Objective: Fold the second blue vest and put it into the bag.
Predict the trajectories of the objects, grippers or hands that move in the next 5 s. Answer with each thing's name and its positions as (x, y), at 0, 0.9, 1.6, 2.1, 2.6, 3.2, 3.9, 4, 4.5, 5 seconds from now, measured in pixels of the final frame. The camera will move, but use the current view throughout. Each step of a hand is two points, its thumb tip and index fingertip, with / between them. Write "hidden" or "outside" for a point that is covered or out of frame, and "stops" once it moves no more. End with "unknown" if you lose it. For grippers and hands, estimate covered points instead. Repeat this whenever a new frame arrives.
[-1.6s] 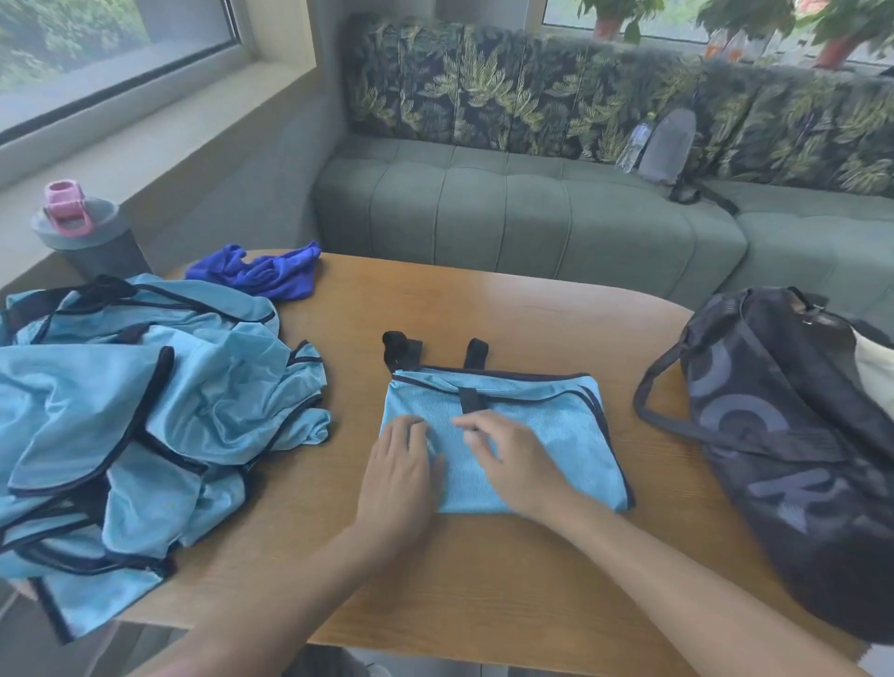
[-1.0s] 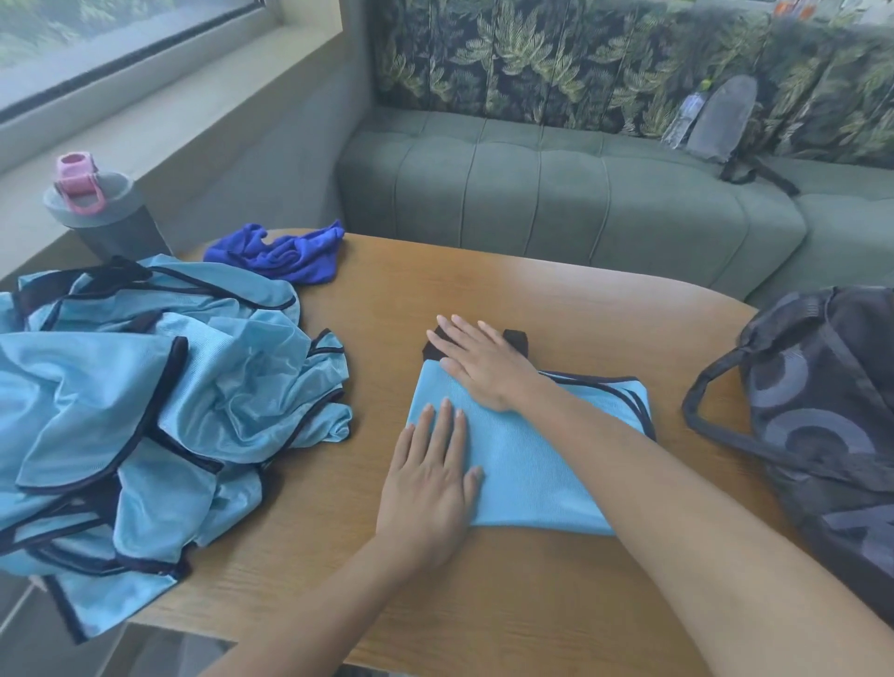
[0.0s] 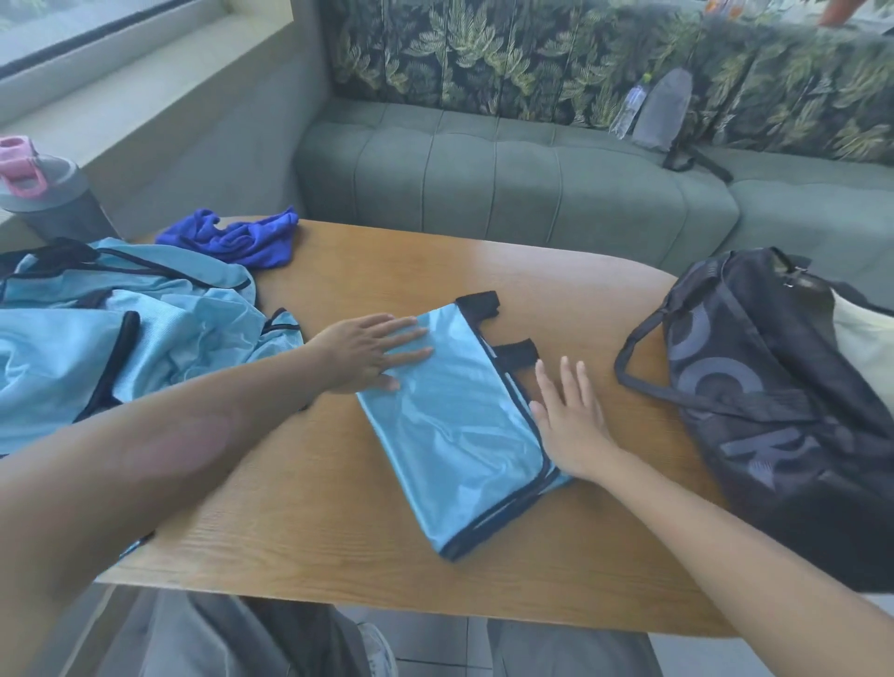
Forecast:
light blue vest with black trim: (461, 426) (426, 470) (436, 506) (443, 445) (446, 440) (443, 455) (443, 449) (445, 451) (450, 453) (457, 481)
left hand: (405, 381)/(433, 343) (390, 599)/(392, 495) (319, 604)/(357, 585) (371, 387)/(355, 426) (384, 410)/(367, 417) (358, 460)/(342, 451) (400, 480)/(412, 422) (400, 480)/(411, 423) (403, 469)/(412, 427) (396, 498)/(405, 466)
right hand: (535, 401)/(543, 362) (469, 602)/(474, 495) (542, 595)/(511, 569) (516, 435)/(510, 440) (513, 417)/(517, 440) (520, 426)/(531, 417) (551, 479)/(541, 440) (560, 473)/(548, 442) (573, 447)/(571, 397) (462, 575)/(457, 542)

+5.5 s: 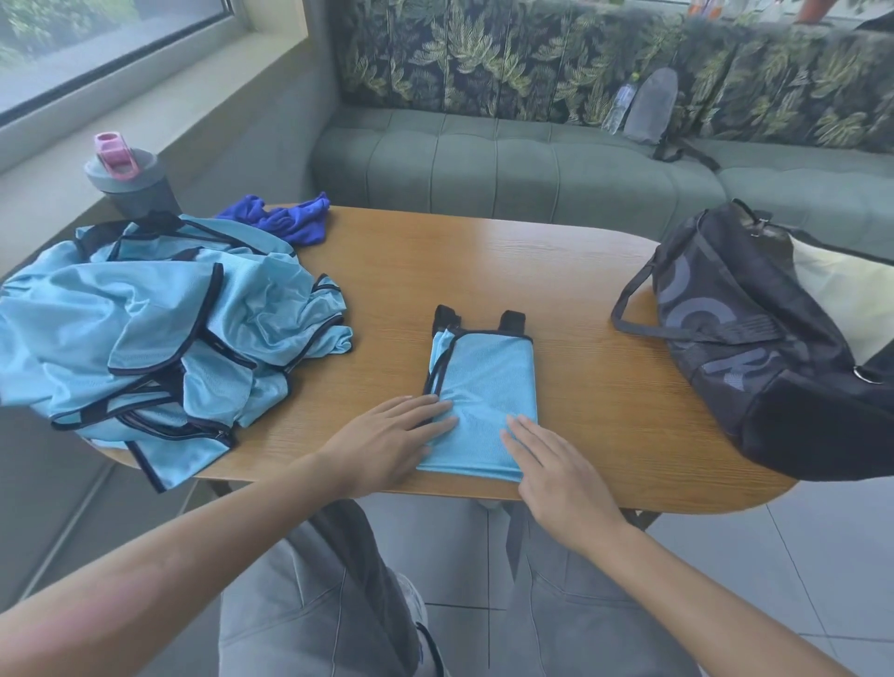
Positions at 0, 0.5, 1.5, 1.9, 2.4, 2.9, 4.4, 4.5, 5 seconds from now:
light blue vest with black trim: (482, 402) (475, 422) (474, 394) (480, 394) (482, 390) (466, 380) (756, 311) (767, 315) (821, 271)
left hand: (429, 445)/(452, 416) (427, 498)/(449, 448) (430, 363)/(421, 384) (442, 383)/(462, 367) (482, 439)/(463, 373) (464, 385)/(466, 391) (746, 300)/(758, 292) (767, 303)/(778, 294) (796, 247)/(791, 237)
right hand: (532, 471)/(509, 432) (519, 504)/(517, 444) (521, 375)/(524, 389) (516, 367)/(526, 382) (497, 361)/(503, 378) (511, 346)/(515, 319) (866, 311)/(755, 305) (846, 295)/(771, 303) (865, 272)/(839, 276)

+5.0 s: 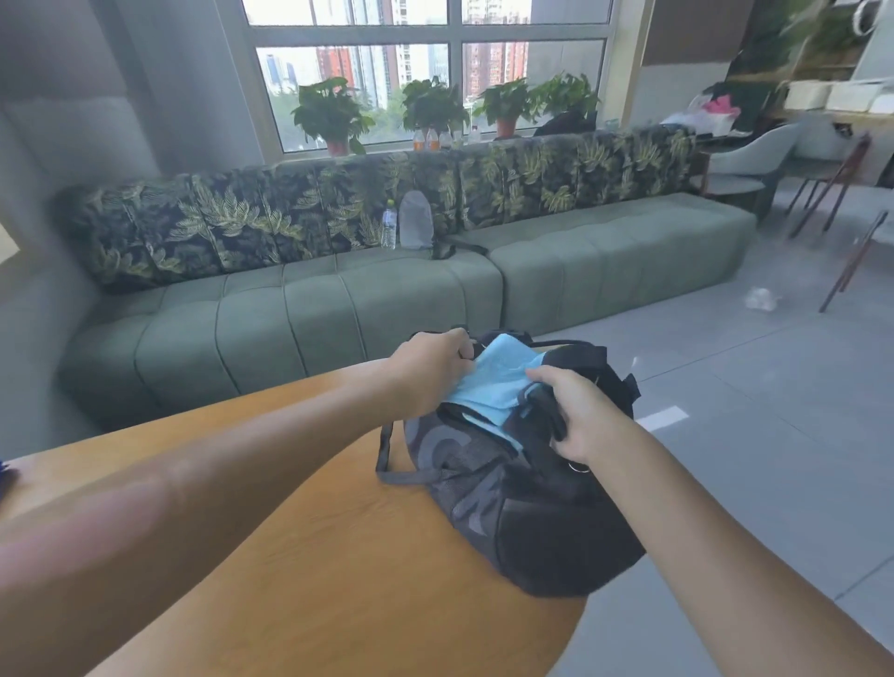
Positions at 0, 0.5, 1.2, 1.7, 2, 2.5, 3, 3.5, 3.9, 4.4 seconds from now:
light blue vest with black trim: (494, 384) (480, 393) (453, 378) (446, 376) (448, 374) (432, 397) hidden hidden hidden hidden
black duffel bag: (528, 468) (515, 464) (521, 453) (508, 441) (501, 445) stops
left hand: (465, 369)/(463, 358) (435, 409)/(429, 415) (395, 391)/(413, 403) (400, 385)/(419, 395) (397, 385)/(445, 379) (379, 387)/(419, 391) (388, 391)/(427, 385) (368, 449)/(373, 406) (227, 543)/(228, 495) outside
right hand: (523, 377)/(508, 386) (503, 384)/(483, 398) (470, 370)/(456, 366) (452, 366)/(445, 370) (468, 394)/(479, 386) (449, 425)/(421, 379) (447, 429)/(419, 386) (447, 375)/(441, 369) (349, 475)/(333, 451) outside

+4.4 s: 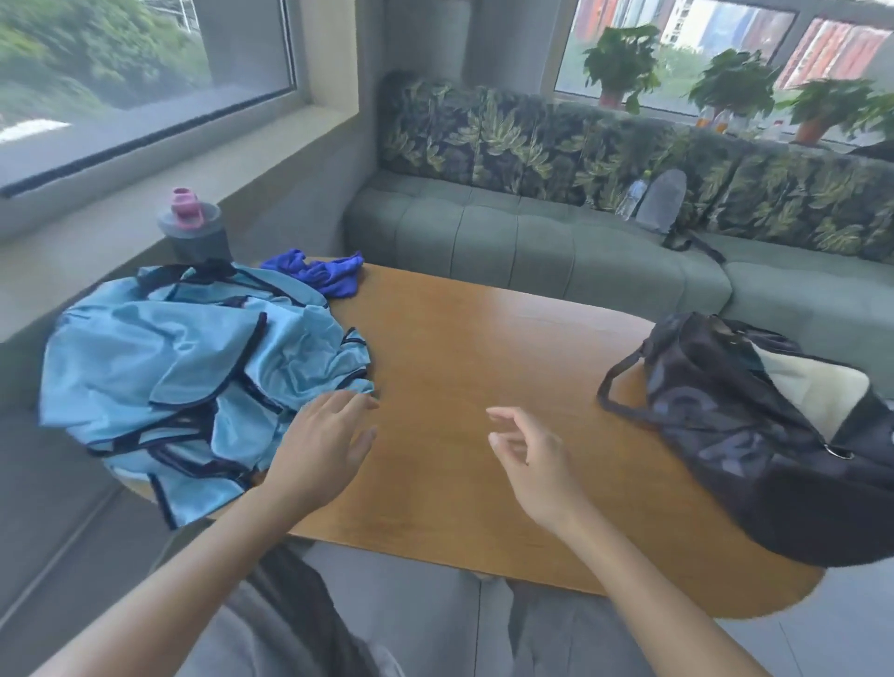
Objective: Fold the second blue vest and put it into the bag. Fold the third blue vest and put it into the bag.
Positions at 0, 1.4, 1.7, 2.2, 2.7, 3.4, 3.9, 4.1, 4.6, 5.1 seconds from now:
light blue vest with black trim: (175, 377) (175, 377) (175, 369) (256, 342) (338, 309) (452, 397) (445, 397) (437, 398) (438, 404) (429, 448)
left hand: (371, 431)/(371, 410) (272, 456)/(287, 415) (285, 451)/(290, 407) (233, 355)/(238, 345) (308, 149)/(302, 182) (439, 343)/(438, 324) (361, 449)/(344, 424) (351, 452)/(329, 449) (338, 473)/(320, 500) (327, 526)/(312, 560)
right hand: (495, 434)/(484, 413) (227, 346)/(238, 318) (251, 317)/(260, 325) (358, 251)/(351, 266) (473, 162)/(459, 176) (580, 331)/(578, 305) (534, 415)/(533, 403) (575, 381)/(583, 386) (384, 472)/(415, 463) (434, 493)/(436, 503)

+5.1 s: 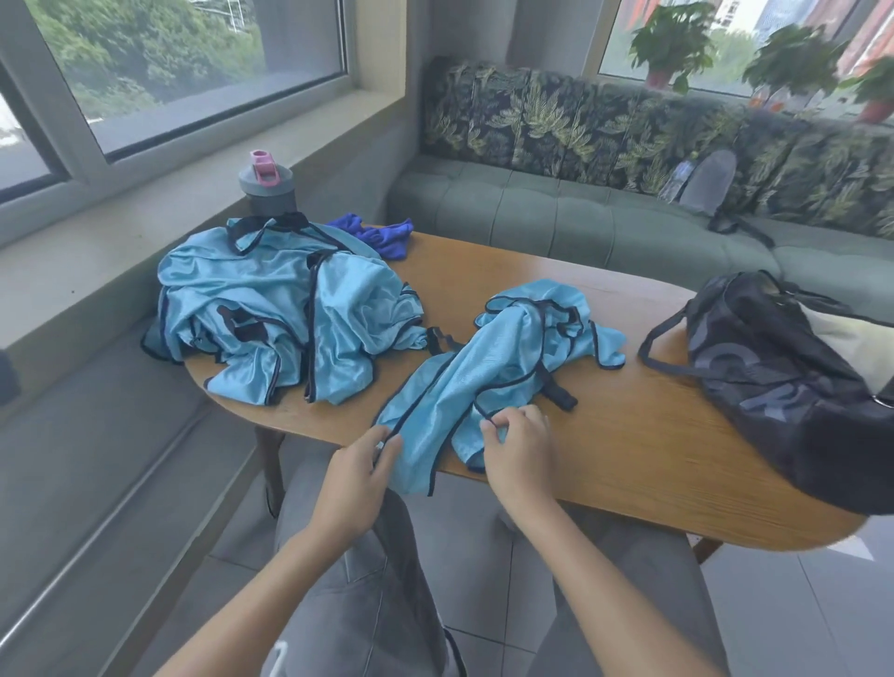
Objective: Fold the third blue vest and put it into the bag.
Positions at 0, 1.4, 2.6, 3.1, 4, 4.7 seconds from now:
light blue vest with black trim: (489, 370) (697, 614) (581, 500) (548, 432) (536, 453) (544, 386)
left hand: (396, 436)/(383, 463) outside/(539, 23) (444, 248)/(440, 240) (463, 264)/(463, 255) (491, 350)/(477, 321) (525, 285)/(518, 264)
right hand: (488, 419)/(490, 429) outside (818, 285)/(800, 276) (678, 296)/(673, 281) (593, 370)/(614, 354) (579, 294)/(590, 281)

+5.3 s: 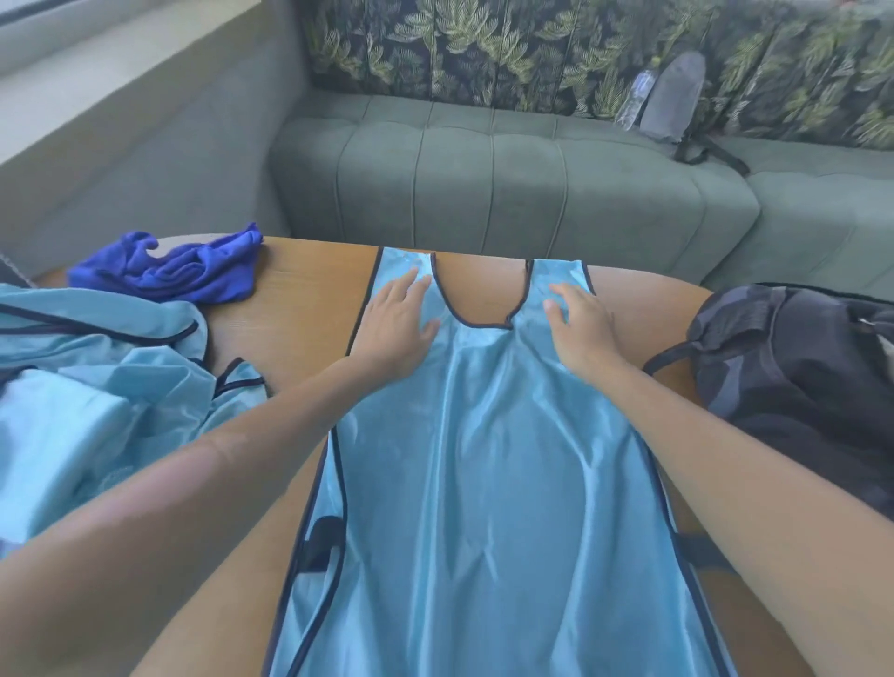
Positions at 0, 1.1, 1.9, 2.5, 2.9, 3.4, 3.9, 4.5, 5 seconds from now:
light blue vest with black trim: (492, 482) (495, 575) (511, 614) (498, 617) (507, 664) outside outside (473, 546) (469, 532)
left hand: (434, 317)/(423, 276) outside outside outside outside outside (117, 632)/(132, 663) (321, 389)/(312, 403) (343, 375)/(320, 376)
right hand: (550, 303)/(553, 293) outside outside outside outside outside outside (626, 411)/(628, 427) (621, 417)/(632, 407)

